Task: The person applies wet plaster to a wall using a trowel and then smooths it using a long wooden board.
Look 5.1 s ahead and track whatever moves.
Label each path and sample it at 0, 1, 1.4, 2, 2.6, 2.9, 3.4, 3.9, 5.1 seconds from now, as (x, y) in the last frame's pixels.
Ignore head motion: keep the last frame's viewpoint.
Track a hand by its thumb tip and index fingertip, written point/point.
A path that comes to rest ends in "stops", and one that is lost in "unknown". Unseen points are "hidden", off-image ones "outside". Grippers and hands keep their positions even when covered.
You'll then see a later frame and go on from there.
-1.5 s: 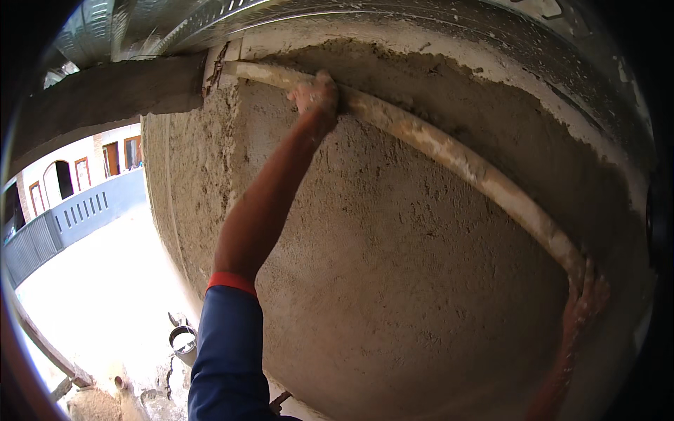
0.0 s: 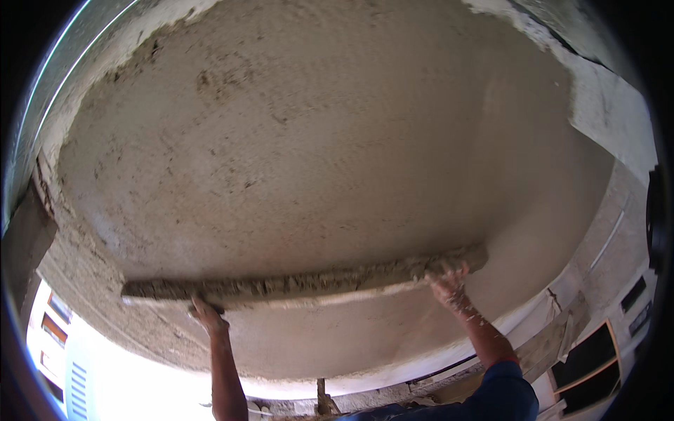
long wooden board: (316, 286) (207, 25) (259, 89) (296, 306) (291, 393) outside outside outside outside
left hand: (193, 293)/(196, 292) (71, 120)/(71, 128) (111, 144)/(122, 144) (218, 307)/(221, 311) (212, 415)/(213, 404) outside unknown
right hand: (434, 279)/(427, 273) (421, 11)/outside (469, 74)/(455, 51) (437, 291)/(435, 281) (434, 331)/(433, 318) (395, 369)/(392, 362) (384, 408)/(369, 405) (368, 413)/(356, 412) outside

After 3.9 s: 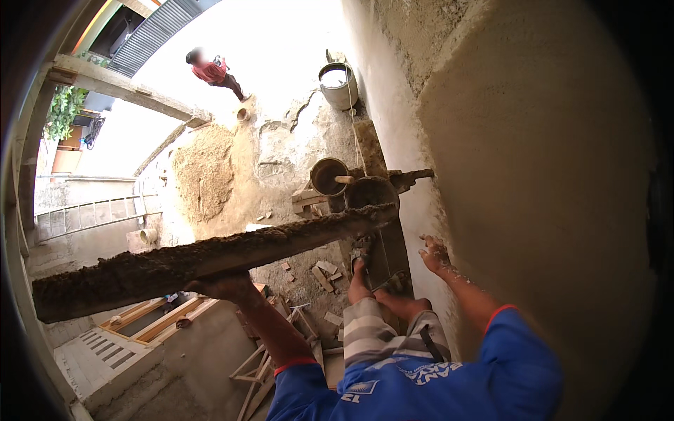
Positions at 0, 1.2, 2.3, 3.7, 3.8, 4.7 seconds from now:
long wooden board: (232, 255) (262, 261) (343, 246) (301, 273) (296, 278) (308, 260)
trowel with wooden handle: (338, 179) (342, 186) (483, 331) (385, 237) (385, 237) (394, 227)
left hand: (183, 288)/(184, 247) (296, 257)/(284, 252) (381, 254)/(377, 247) (339, 264)/(332, 257) (329, 277)/(321, 269) (264, 304)/(230, 280)
right hand: (422, 253)/(423, 238) (352, 187)/(352, 191) (461, 407)/(481, 376) (410, 297)/(406, 272) (410, 301)/(405, 276) (395, 240)/(398, 229)

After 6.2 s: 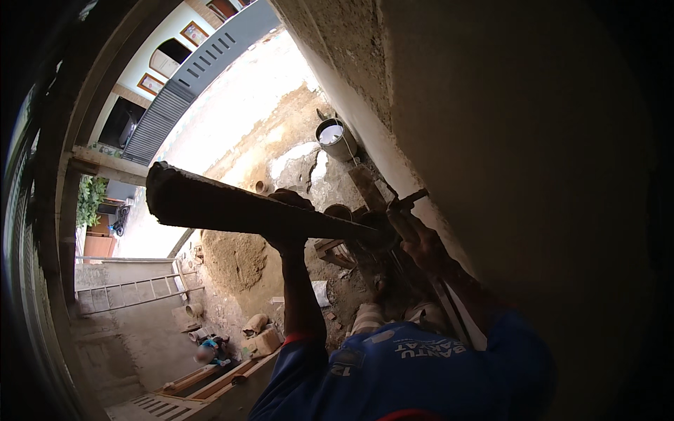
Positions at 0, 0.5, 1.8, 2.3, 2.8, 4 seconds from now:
long wooden board: (269, 216) (273, 219) (273, 258) (279, 272) (272, 274) (492, 216)
trowel with wooden handle: (390, 214) (328, 229) (377, 240) (388, 232) (378, 227) hidden
left hand: (265, 221)/(272, 207) (283, 218)/(299, 212) (151, 278)/(158, 272) (149, 310)/(148, 315) (149, 332)/(158, 325) (436, 153)/(450, 141)
right hand: (402, 244)/(402, 214) (404, 329)/(387, 287) (386, 252)/(381, 238) (397, 245)/(397, 242) (384, 236)/(389, 229) (544, 338)/(566, 315)

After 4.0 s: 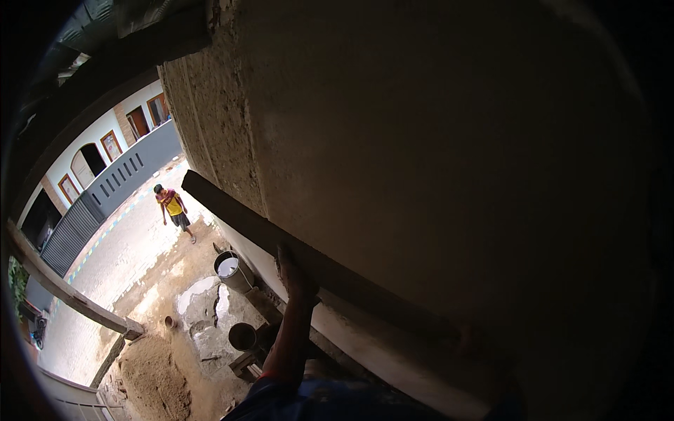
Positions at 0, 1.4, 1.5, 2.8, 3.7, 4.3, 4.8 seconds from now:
long wooden board: (332, 276) (332, 16) (333, 1) (312, 14) (344, 178) (495, 16) (363, 146)
left hand: (278, 246)/(292, 238) outside/(276, 5) outside (277, 23)/(278, 21) (288, 141)/(291, 149) outside (285, 104)/(286, 107)
right hand: (441, 343)/(449, 316) (484, 82)/(488, 50) (476, 58)/(473, 25) (496, 83)/(496, 47) (428, 233)/(424, 219) unknown

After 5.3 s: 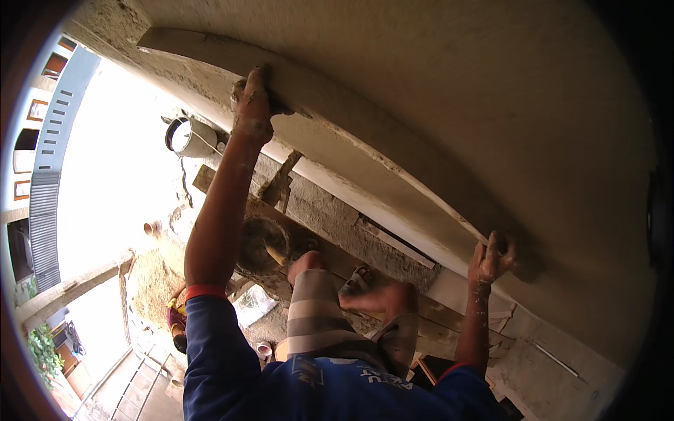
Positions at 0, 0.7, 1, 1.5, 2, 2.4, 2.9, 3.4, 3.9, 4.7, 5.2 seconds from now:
long wooden board: (363, 132) (343, 167) (340, 168) (322, 171) (328, 170) (308, 139) (315, 146) (310, 121) outside hidden hidden
left hand: (264, 66)/(268, 75) (294, 133)/(291, 134) (294, 134)/(290, 136) (295, 151)/(293, 155) (297, 150)/(294, 155) (255, 102)/(248, 103) (279, 122)/(275, 128) (282, 114)/(272, 113) outside unknown
right hand: (483, 243)/(492, 232) (424, 236)/(441, 235) (433, 225)/(428, 218) (398, 213)/(393, 208) (398, 214)/(392, 211) (388, 194)/(385, 188) (405, 211)/(402, 204) (408, 212)/(414, 206) (553, 259)/(544, 236) unknown

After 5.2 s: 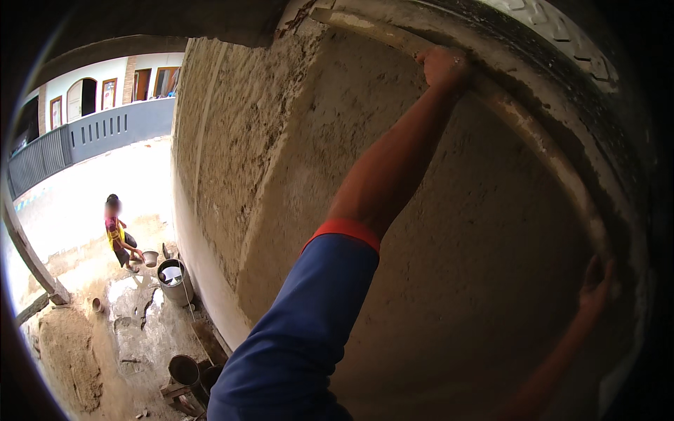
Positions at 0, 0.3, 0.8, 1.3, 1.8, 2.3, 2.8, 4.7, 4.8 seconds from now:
long wooden board: (495, 97) (519, 98) (532, 127) (342, 318) outside outside (168, 413) stops
trowel with wooden handle: (232, 385) (232, 385) (232, 385) (232, 385) (232, 385) (232, 385) (230, 382) (222, 376) (221, 375)
left hand: (457, 57)/(418, 55) (458, 63)/(449, 53) (449, 40)/(454, 52) (286, 265)/(293, 263) (135, 408)/(133, 398) outside (150, 420)/(140, 419) (165, 420)/(147, 418) (165, 420)/(147, 418)
right hand: (610, 263)/(608, 260) (621, 242)/(618, 240) (620, 249)/(609, 251) (432, 414)/(422, 402) outside (271, 405)/(269, 400) (236, 393)/(237, 385) (229, 379)/(235, 379) (229, 379)/(234, 379)

